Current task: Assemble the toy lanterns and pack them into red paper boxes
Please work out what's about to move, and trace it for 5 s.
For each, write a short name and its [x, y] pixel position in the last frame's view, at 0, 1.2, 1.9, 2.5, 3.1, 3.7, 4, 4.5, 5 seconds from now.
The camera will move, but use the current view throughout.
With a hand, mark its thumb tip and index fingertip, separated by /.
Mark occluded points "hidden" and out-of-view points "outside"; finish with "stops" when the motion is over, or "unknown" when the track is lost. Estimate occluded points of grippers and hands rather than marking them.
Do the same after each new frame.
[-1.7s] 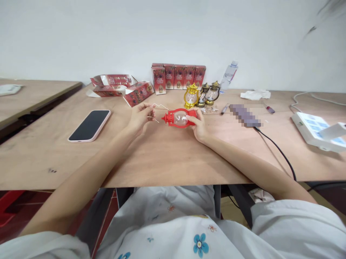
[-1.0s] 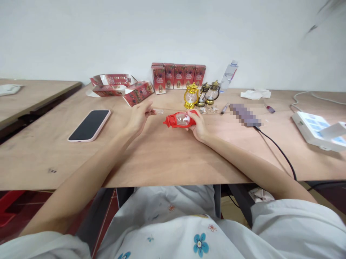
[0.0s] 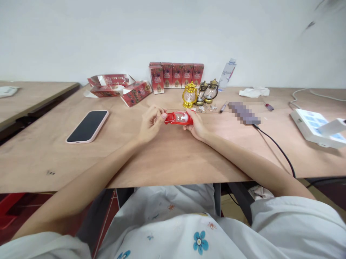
red toy lantern: [178, 118] [179, 118] [178, 119] [179, 118] [180, 124] [180, 126] [180, 127] [181, 125] [180, 124]
thin wire lantern handle: [164, 117] [165, 122] [165, 124] [168, 126] [166, 133] [167, 135] [167, 137] [167, 135] [167, 134]
left hand: [168, 114]/[159, 124] [171, 119]/[155, 128] [169, 124]/[152, 130] [169, 125]/[157, 134] [162, 131]/[150, 135] [166, 131]/[149, 134] [168, 133]/[149, 135] [168, 131]/[150, 134] [170, 128]/[149, 131]
right hand: [187, 108]/[185, 114] [187, 108]/[184, 114] [186, 109]/[184, 115] [189, 110]/[188, 115] [189, 115]/[184, 115] [187, 116]/[182, 117] [186, 116]/[182, 120] [190, 113]/[185, 117] [190, 113]/[186, 117]

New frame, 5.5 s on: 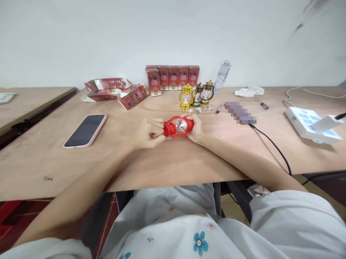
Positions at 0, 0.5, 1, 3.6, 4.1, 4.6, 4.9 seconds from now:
red toy lantern: [178, 127] [179, 124] [180, 121] [179, 112] stops
thin wire lantern handle: [165, 137] [165, 135] [165, 128] hidden hidden hidden hidden
red paper box: [134, 97] [134, 97] [134, 97] [136, 106] [142, 113] [150, 122] [158, 122]
left hand: [165, 133]/[149, 138] [161, 130]/[151, 138] [162, 127]/[164, 120] [119, 99]/[117, 111] unknown
right hand: [187, 114]/[183, 118] [190, 111]/[186, 116] [193, 110]/[188, 116] [177, 134]/[172, 133] [169, 136]/[170, 121] [168, 139]/[167, 137] [171, 133]/[166, 133]

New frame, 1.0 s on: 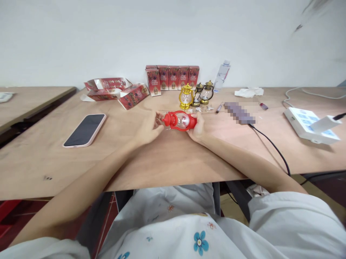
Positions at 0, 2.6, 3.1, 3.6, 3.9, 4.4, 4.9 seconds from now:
red toy lantern: [180, 121] [179, 112] stops
red paper box: [134, 96] [136, 106] [142, 112] [150, 122] [158, 121] stops
left hand: [162, 127]/[164, 119] [119, 99]/[117, 110] unknown
right hand: [192, 110]/[188, 116] [177, 134]/[171, 133] [168, 136]/[169, 121] [168, 138]/[167, 137] [171, 133]/[165, 133] [176, 125]/[168, 125] [170, 132]/[165, 132]

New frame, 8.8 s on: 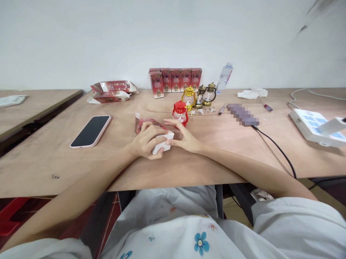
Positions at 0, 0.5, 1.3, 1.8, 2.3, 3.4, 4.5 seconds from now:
red toy lantern: [180, 114] [180, 114] [180, 114] [182, 114] [166, 74] [162, 108] hidden
red paper box: [154, 133] [156, 126] [164, 124] [165, 124] [167, 125] stops
left hand: [164, 148]/[167, 141] [155, 124]/[147, 106] [166, 129]/[158, 101] [168, 131]/[151, 105] [170, 132]/[153, 110] [171, 133]/[155, 108] [168, 133]/[164, 113]
right hand: [166, 145]/[165, 123] [166, 147]/[159, 141] [179, 122]/[179, 108] [182, 120]/[181, 115] [195, 65]/[189, 63] [166, 117]/[164, 101] [163, 107]/[171, 83]

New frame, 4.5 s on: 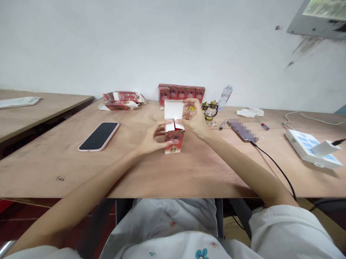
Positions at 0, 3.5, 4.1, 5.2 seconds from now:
red paper box: [174, 136] [173, 97] stops
left hand: [173, 143]/[171, 125] [171, 126]/[173, 118] [170, 134]/[178, 129] [173, 137]/[177, 135]
right hand: [172, 120]/[180, 99] [197, 124]/[197, 115] [185, 157]/[183, 154] [194, 130]/[191, 126]

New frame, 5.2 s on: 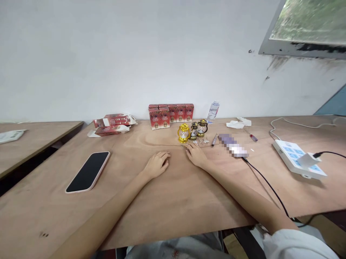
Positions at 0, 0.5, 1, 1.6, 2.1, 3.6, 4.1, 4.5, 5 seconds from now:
gold toy lantern: [184, 134] [184, 134] [184, 134] [181, 135] [176, 141] [164, 157] [166, 159] stops
small white plastic piece: hidden [178, 157] [173, 163] [173, 163] [173, 163] [168, 169] [171, 163] [170, 164] [171, 160]
left hand: [167, 162]/[171, 159] [168, 163]/[171, 156] [169, 162]/[172, 162] [172, 165]/[174, 163] [167, 158]/[165, 149] [167, 160]/[165, 151] [169, 163]/[168, 154] stops
right hand: [187, 151]/[184, 147] [179, 160]/[176, 159] [184, 151]/[183, 144] [180, 131]/[179, 123] [180, 141]/[185, 142] [170, 171]/[168, 173] [174, 166]/[171, 167] [172, 165]/[170, 168] [174, 163]/[169, 161]

